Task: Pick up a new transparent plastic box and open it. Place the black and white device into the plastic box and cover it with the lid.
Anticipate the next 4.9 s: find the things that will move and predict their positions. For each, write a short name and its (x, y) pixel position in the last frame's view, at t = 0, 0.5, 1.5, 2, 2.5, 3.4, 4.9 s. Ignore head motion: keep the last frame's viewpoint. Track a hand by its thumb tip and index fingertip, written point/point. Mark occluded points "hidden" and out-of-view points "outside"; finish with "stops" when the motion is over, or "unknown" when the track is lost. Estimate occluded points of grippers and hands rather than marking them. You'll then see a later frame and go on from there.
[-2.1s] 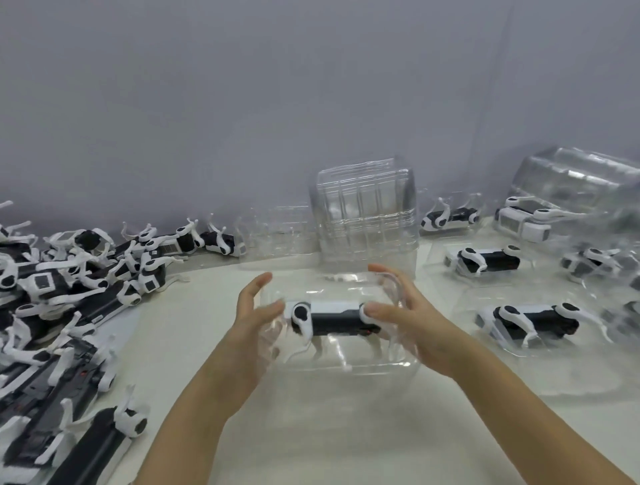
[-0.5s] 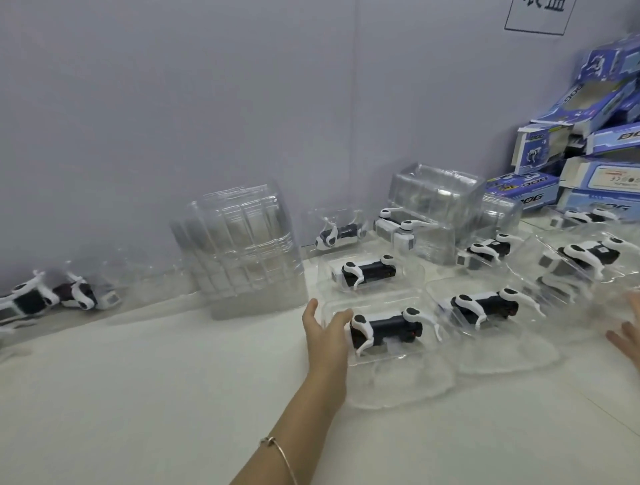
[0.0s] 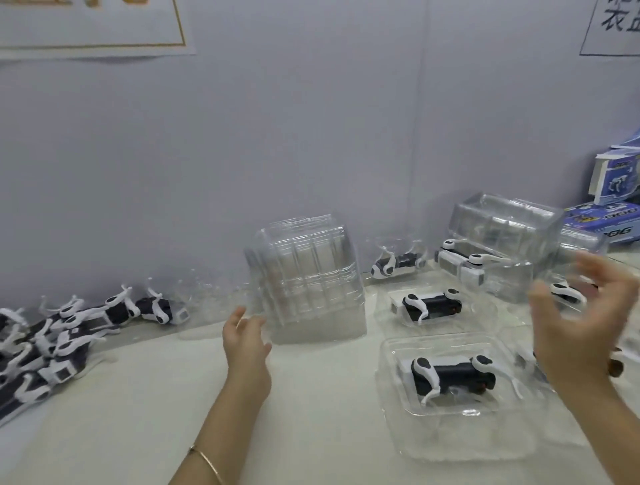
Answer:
clear plastic tray: hidden (303, 268) (248, 454) (236, 417) (236, 417) (236, 477) outside
black and white robot dog: hidden hidden hidden hidden (65, 297) (349, 327) (305, 342)

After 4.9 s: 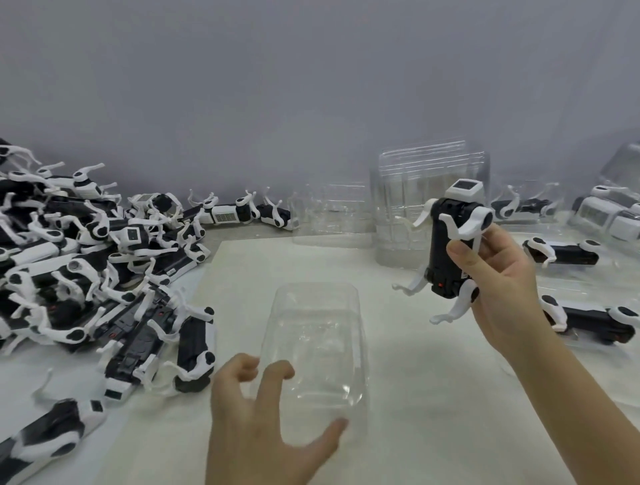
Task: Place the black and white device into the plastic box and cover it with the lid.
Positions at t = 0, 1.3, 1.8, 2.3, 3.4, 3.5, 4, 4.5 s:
clear plastic tray: (315, 355) (362, 322) (361, 326) (359, 320) stops
black and white robot dog: (452, 245) (377, 261) (457, 221) (396, 247) (370, 236) (363, 233) (380, 243) (378, 249)
left hand: (344, 439)/(315, 385) (335, 356)/(316, 279) (331, 361)/(313, 279) (310, 290)/(304, 243) (372, 258)/(338, 202) (366, 253)/(326, 193) (345, 236)/(346, 192) (373, 262)/(359, 211)
right hand: (452, 244)/(452, 218) (377, 269)/(371, 239) (473, 211)/(423, 219) (413, 224)/(377, 237) (382, 238)/(392, 227) (379, 244)/(393, 216) (398, 241)/(360, 273) (356, 280)/(353, 249)

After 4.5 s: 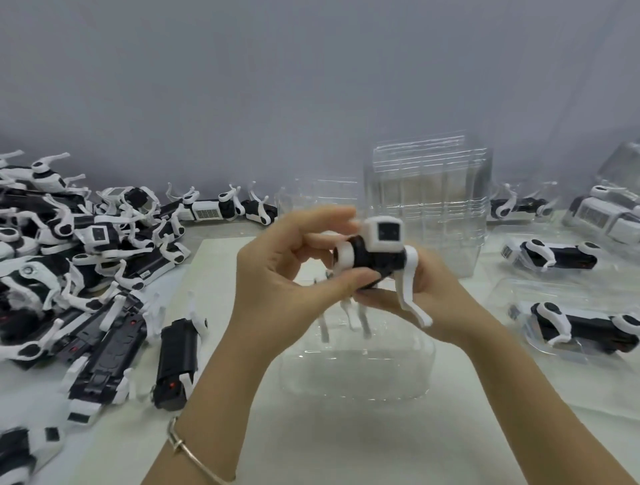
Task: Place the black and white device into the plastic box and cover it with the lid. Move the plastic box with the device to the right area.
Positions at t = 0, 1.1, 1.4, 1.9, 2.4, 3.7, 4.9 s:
clear plastic tray: (357, 352) (371, 348) (369, 347) (374, 342) (379, 264) (387, 290) (400, 345)
black and white robot dog: (376, 258) (365, 322) (362, 327) (372, 328) (382, 253) (356, 292) (405, 329)
left hand: (371, 275)/(356, 217) (331, 389)/(317, 287) (331, 388)/(315, 286) (343, 334)/(324, 286) (349, 266)/(312, 198) (307, 231)/(332, 209) (382, 350)/(347, 279)
right hand: (351, 291)/(346, 256) (369, 320)/(336, 297) (364, 331)/(341, 304) (393, 303)/(405, 276) (420, 257)/(421, 190) (359, 303)/(313, 313) (445, 304)/(481, 242)

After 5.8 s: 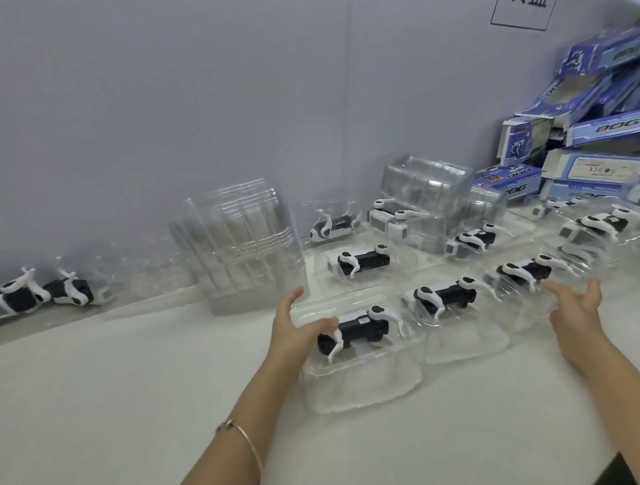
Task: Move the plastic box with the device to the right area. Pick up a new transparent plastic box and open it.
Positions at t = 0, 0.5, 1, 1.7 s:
clear plastic tray with robot dog: (447, 303) (447, 287) (447, 287) hidden
left hand: (334, 318)/(303, 282) (250, 296)/(217, 284) (217, 251)/(172, 238) (236, 253)/(192, 237)

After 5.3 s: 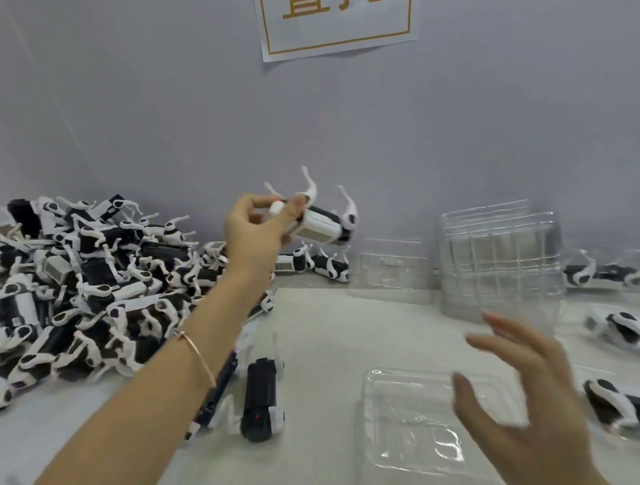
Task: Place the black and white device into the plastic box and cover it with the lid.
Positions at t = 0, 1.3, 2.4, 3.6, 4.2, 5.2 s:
clear plastic tray: (440, 425) outside (462, 455) (455, 438) (441, 411) (456, 408)
black and white robot dog: hidden (543, 314) (546, 339) (468, 355) (527, 323) (460, 304)

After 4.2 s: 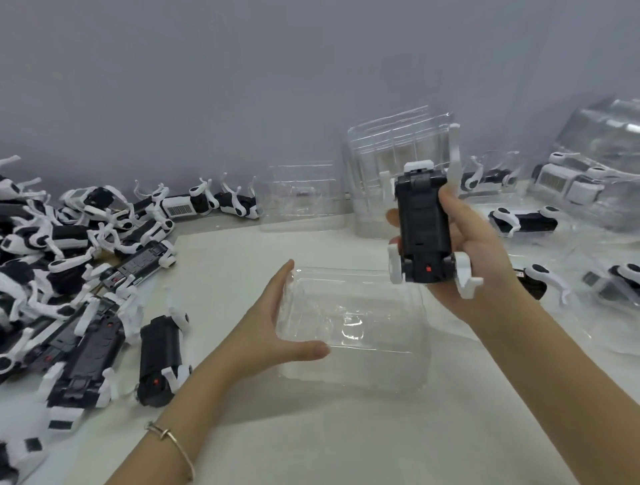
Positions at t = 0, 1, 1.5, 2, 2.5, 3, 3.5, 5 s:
clear plastic tray: (355, 325) (357, 323) (357, 323) (357, 323) (357, 323) (341, 322) (338, 322) (343, 299)
black and white robot dog: (424, 225) (357, 215) (327, 215) (319, 235) (417, 191) (358, 247) (331, 290) (342, 281)
left hand: (329, 356)/(295, 254) (350, 218)/(331, 197) unknown
right hand: (438, 189)/(398, 194) (358, 232)/(354, 167) (342, 245)/(354, 154) (355, 232)/(352, 215) (426, 214)/(411, 194) (363, 273)/(358, 237) (336, 292)/(318, 263) (374, 267)/(382, 235)

